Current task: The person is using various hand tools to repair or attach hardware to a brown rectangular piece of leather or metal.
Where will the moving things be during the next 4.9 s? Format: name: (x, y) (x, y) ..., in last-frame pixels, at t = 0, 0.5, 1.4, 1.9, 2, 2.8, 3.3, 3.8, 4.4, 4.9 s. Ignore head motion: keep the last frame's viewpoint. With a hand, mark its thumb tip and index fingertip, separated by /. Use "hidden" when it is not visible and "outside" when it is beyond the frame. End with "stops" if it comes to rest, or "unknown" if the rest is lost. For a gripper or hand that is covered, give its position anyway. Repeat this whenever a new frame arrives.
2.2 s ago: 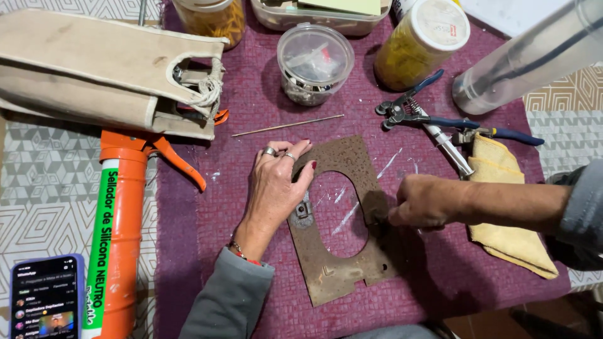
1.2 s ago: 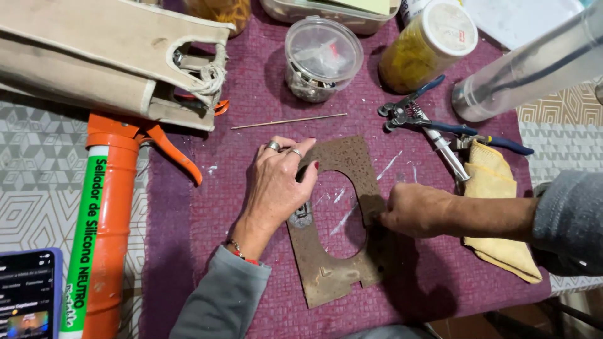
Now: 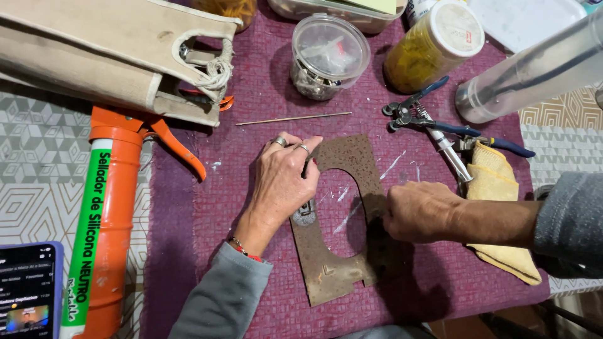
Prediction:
stubby black and teal screwdriver: hidden hidden hidden (395, 221) (397, 223) (409, 220) (406, 224) (404, 225) stops
left hand: (312, 163)/(321, 142) (313, 165)/(320, 145) (317, 158)/(319, 144) (305, 158)/(313, 138) (305, 158)/(314, 136) (328, 171)/(330, 139) (340, 198)/(336, 159) (357, 245)/(351, 171) (377, 274)/(377, 203) (377, 271)/(377, 203)
right hand: (388, 220)/(402, 228) (390, 224)/(405, 230) (385, 224)/(413, 248) (401, 228)/(390, 211) (403, 233)/(406, 216) (418, 231)/(434, 220) (415, 238)/(426, 224) (406, 236)/(426, 231) (397, 234)/(422, 235) (401, 235)/(422, 237)

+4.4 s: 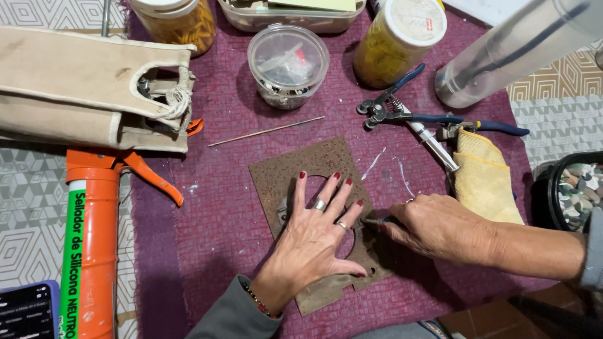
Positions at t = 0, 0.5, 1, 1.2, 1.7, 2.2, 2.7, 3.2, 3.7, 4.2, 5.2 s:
brown rectangular plate with oval hole: (323, 224) (325, 224) (324, 227) (324, 225) (321, 226) (320, 225) (322, 224) (348, 204) (342, 202) (350, 210) (388, 230)
stubby black and teal screwdriver: (389, 222) (389, 222) (379, 221) hidden hidden hidden (383, 219) (435, 246) (421, 260) (414, 261) (474, 290)
left hand: (365, 275)/(358, 203) (365, 271)/(359, 202) (365, 271)/(357, 200) (364, 272)/(359, 189) (353, 273)/(350, 178) (350, 268)/(346, 176) (351, 263)/(337, 166) (280, 159)/(284, 125) (295, 136)/(293, 129) (331, 165)/(322, 132) (364, 273)/(355, 268)
right hand: (386, 231)/(413, 230) (389, 232)/(412, 232) (383, 226)/(397, 240) (379, 226)/(402, 232) (380, 228)/(399, 225) (386, 225)/(401, 233) (396, 215)/(394, 208) (417, 264)/(409, 234) (406, 274)/(399, 240) (398, 266)/(402, 245) (457, 262)/(465, 260)

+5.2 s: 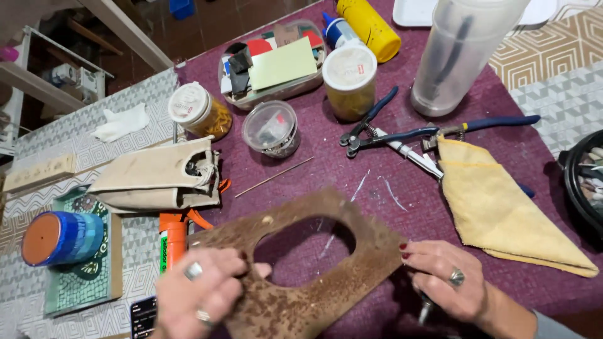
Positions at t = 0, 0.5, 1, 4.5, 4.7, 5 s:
brown rectangular plate with oval hole: (300, 256) (304, 243) (309, 244) (327, 248) stops
stubby black and teal screwdriver: (426, 306) (397, 260) (388, 231) (403, 206) stops
pincers with blue and yellow handles: (465, 129) (465, 129) (465, 129) hidden (502, 182) (442, 235)
left hand: (246, 289)/(239, 286) (271, 271)/(279, 293) (311, 302)/(308, 298) (316, 291)/(296, 263) (319, 290)/(298, 263) (323, 275)/(310, 259)
right hand: (406, 279)/(418, 277) (384, 233)/(394, 239) (373, 209)/(385, 215) unknown

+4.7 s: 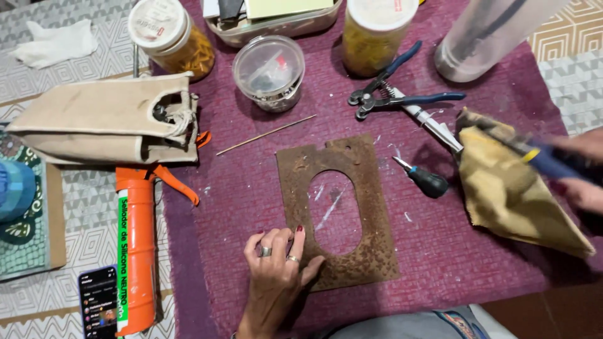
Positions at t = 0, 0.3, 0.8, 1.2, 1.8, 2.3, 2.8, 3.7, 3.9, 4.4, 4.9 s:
brown rectangular plate with oval hole: (335, 214) (336, 213) (341, 213) (341, 213) (341, 213) (331, 216) stops
pincers with blue and yellow handles: (530, 157) (463, 209) (428, 205) (394, 175) (409, 177) (371, 189) (364, 187) (345, 189) (337, 187) (323, 194) (324, 194)
left hand: (324, 259)/(302, 230) (329, 244)/(317, 226) (408, 255)/(399, 171) (403, 198)/(397, 118) (395, 198)/(396, 125) (296, 162)/(303, 133) (296, 164)/(302, 135) (300, 170)/(306, 141) (299, 170)/(307, 142) (304, 168)/(308, 142) (312, 167)/(313, 147)
right hand: (554, 195)/(532, 156) (512, 235)/(470, 222) (453, 218)/(428, 179) (449, 195)/(445, 81) (451, 174)/(465, 80) (424, 200)/(436, 117) (422, 201)/(433, 115) (395, 184)/(399, 121) (385, 181)/(391, 122) (371, 194)/(373, 174) (366, 188)/(370, 182)

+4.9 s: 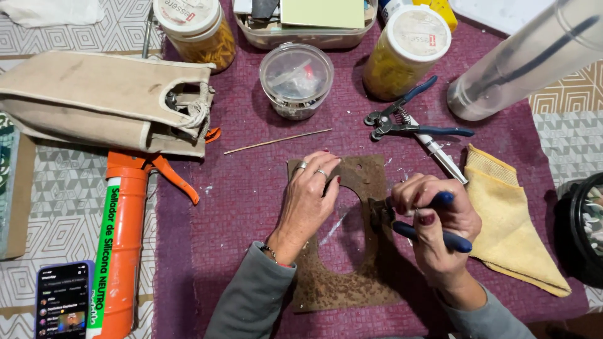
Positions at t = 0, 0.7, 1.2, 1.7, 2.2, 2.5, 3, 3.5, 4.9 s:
pincers with blue and yellow handles: (399, 216) (398, 216) (400, 216) (403, 215) (422, 199) (420, 190) (416, 186) (417, 221) (416, 201)
left hand: (335, 180)/(339, 161) (325, 183)/(339, 166) (325, 184)/(340, 166) (325, 185)/(341, 168) (323, 182)/(343, 169) (324, 183)/(344, 167) (327, 184)/(343, 165) (338, 184)/(336, 156) (346, 189)/(339, 162)
right hand: (419, 212)/(419, 206) (431, 217)/(419, 214) (412, 215)/(417, 216) (410, 220)/(418, 220) (415, 223)/(418, 214) (419, 224)/(415, 213) (420, 222)/(404, 211) (413, 210)/(407, 217) (400, 213)/(395, 209)

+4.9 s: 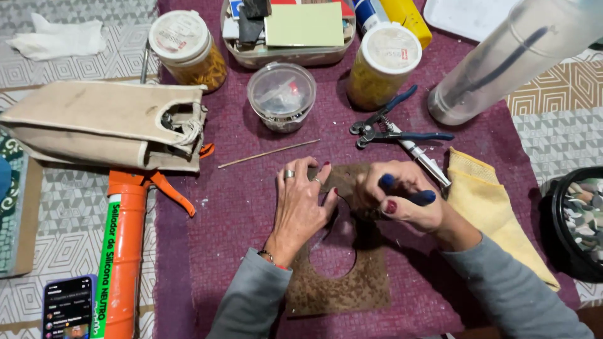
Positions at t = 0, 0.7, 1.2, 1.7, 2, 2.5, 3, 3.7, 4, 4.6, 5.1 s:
brown rectangular plate with oval hole: (334, 237) (332, 243) (339, 238) (343, 239) (352, 242) (342, 241) (338, 240) (335, 241) (337, 237) stops
pincers with blue and yellow handles: (391, 198) (379, 218) (385, 206) (403, 201) (411, 208) (406, 215) (396, 226) (385, 221) (393, 223) (408, 209) (485, 205)
left hand: (337, 193)/(329, 169) (356, 234)/(363, 166) (367, 228)/(366, 205) (376, 219)/(372, 213) (399, 247)/(392, 202) (394, 326)/(412, 302) (388, 316)/(414, 297) (384, 313)/(408, 297) (385, 309)/(407, 298) (392, 308)/(410, 292) (381, 267)/(388, 262)
right hand: (376, 209)/(374, 206) (339, 230)/(388, 201) (367, 219)/(393, 198) (415, 241)/(390, 214) (398, 230)/(396, 222) (399, 225)/(395, 223) (398, 212)/(396, 216) (406, 182)/(402, 190) (402, 202)/(407, 206) (436, 208)/(395, 188) outside

